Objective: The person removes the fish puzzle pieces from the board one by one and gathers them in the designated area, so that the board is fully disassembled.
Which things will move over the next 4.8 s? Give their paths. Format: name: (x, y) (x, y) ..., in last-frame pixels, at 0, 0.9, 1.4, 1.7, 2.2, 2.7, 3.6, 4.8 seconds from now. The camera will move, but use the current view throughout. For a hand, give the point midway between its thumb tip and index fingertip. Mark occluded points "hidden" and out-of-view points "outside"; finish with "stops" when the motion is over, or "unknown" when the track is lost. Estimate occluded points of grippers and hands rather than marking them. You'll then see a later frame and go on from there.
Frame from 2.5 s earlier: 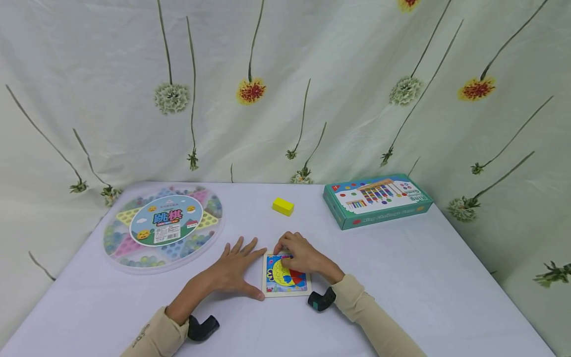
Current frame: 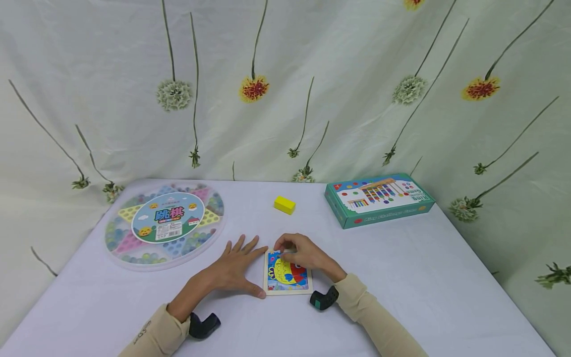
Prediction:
blue puzzle piece with yellow corner: (274, 257) (275, 255) (275, 252) (277, 250) (280, 247) (290, 245) (325, 246) (326, 254)
right hand: (267, 253) (266, 250) (268, 246) (269, 245) (273, 241) (282, 240) (317, 242) (317, 249)

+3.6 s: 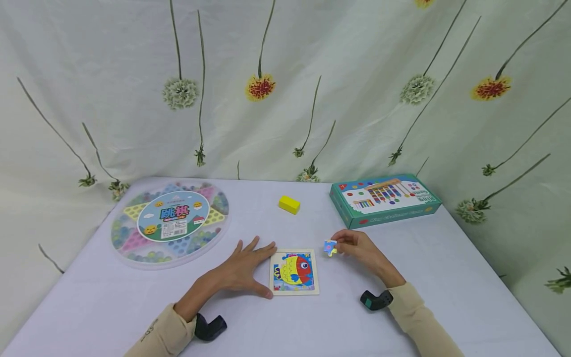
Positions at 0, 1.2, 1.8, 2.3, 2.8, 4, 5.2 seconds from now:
right hand: (322, 242) (322, 249) (322, 250) (322, 250) (321, 247) (282, 252) (277, 259)

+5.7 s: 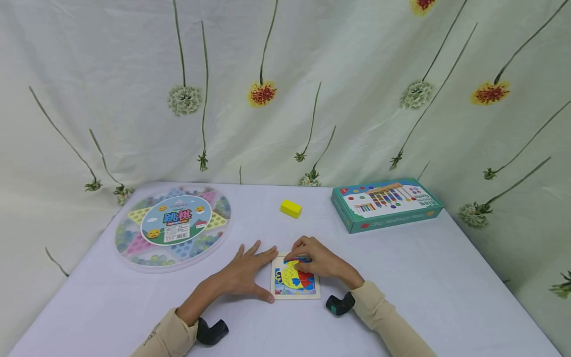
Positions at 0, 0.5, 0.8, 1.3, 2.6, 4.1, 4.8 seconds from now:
yellow, red and blue puzzle piece: (293, 263) (293, 263) (293, 263) (293, 262) (292, 260) (291, 259) (303, 252)
right hand: (278, 263) (281, 262) (283, 262) (283, 262) (283, 259) (285, 254) (296, 249)

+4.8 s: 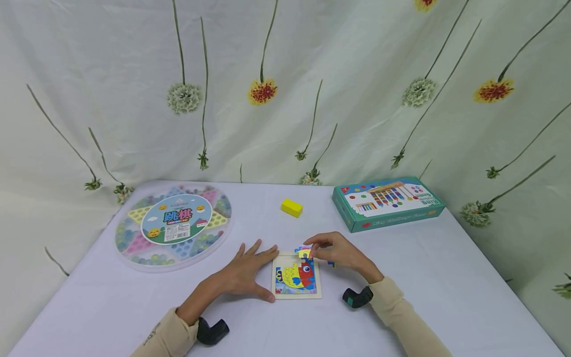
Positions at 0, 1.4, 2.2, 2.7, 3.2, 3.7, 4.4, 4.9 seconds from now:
yellow, red and blue puzzle piece: (304, 252) (342, 254) (351, 258) stops
right hand: (297, 249) (336, 253) (347, 254) (346, 256) (346, 256) (347, 256) (341, 246) (319, 243)

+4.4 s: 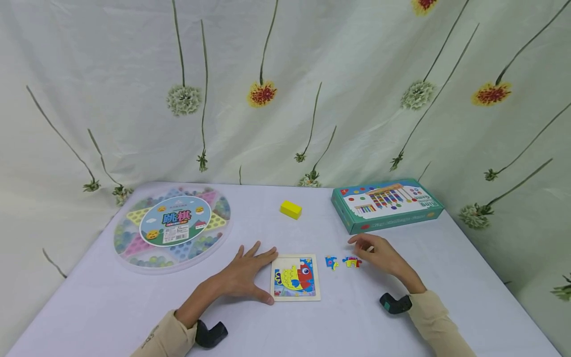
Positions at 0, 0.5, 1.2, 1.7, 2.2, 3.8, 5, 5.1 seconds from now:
right hand: (340, 248) (318, 244) (296, 257) (294, 263) stops

